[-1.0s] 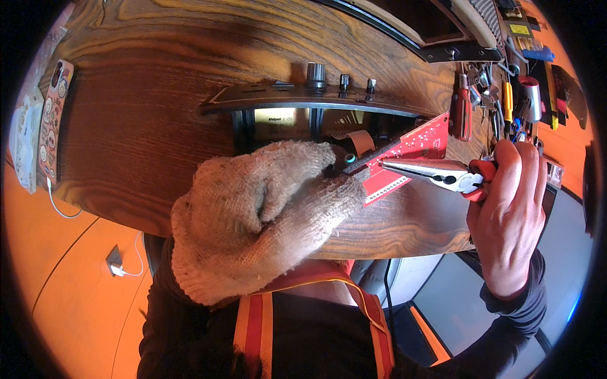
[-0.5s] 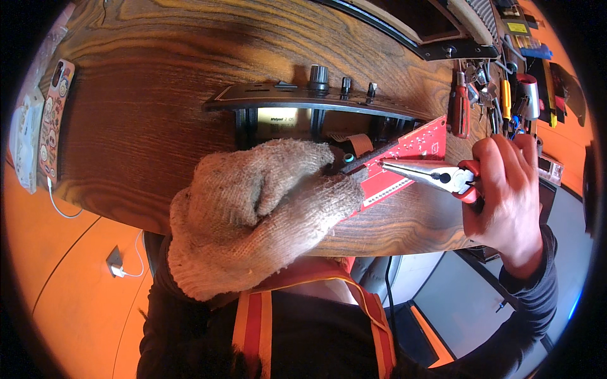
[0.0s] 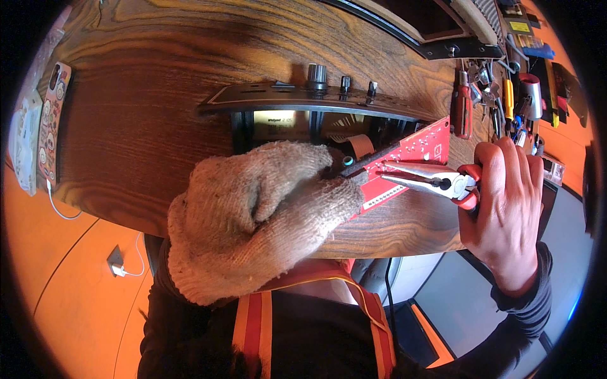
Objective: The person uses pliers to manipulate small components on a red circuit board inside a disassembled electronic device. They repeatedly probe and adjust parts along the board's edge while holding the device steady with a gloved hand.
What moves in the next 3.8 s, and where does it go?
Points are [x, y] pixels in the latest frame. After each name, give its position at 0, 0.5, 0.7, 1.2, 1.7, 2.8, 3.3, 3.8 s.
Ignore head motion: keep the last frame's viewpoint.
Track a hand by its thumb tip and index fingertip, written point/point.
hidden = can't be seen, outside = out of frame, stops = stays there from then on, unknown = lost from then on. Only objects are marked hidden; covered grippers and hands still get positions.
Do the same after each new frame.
red circuit board: [392, 173] [390, 173] [389, 177] [395, 186] [398, 177] [373, 169] [373, 168] [373, 175]
red-handled needle-nose pliers: [452, 184] [446, 191] [448, 189] [415, 231] [420, 264] [406, 252] [408, 237] [421, 249]
black control panel with knobs: [317, 112] [317, 112] [317, 112] [329, 107] [329, 102] [301, 114] stops
left hand: [333, 197]/[323, 154] [321, 216]/[322, 175] [332, 216]/[343, 174] [325, 208]/[325, 163] [343, 200]/[345, 160] [338, 214]/[324, 167] [330, 208]/[321, 167] [312, 219]/[311, 179]
right hand: [474, 190]/[482, 157] [467, 195]/[476, 176] [471, 195]/[480, 182] [401, 292]/[405, 264] [394, 337]/[384, 305] [404, 327]/[396, 304] [398, 293]/[402, 262] [426, 313]/[412, 282]

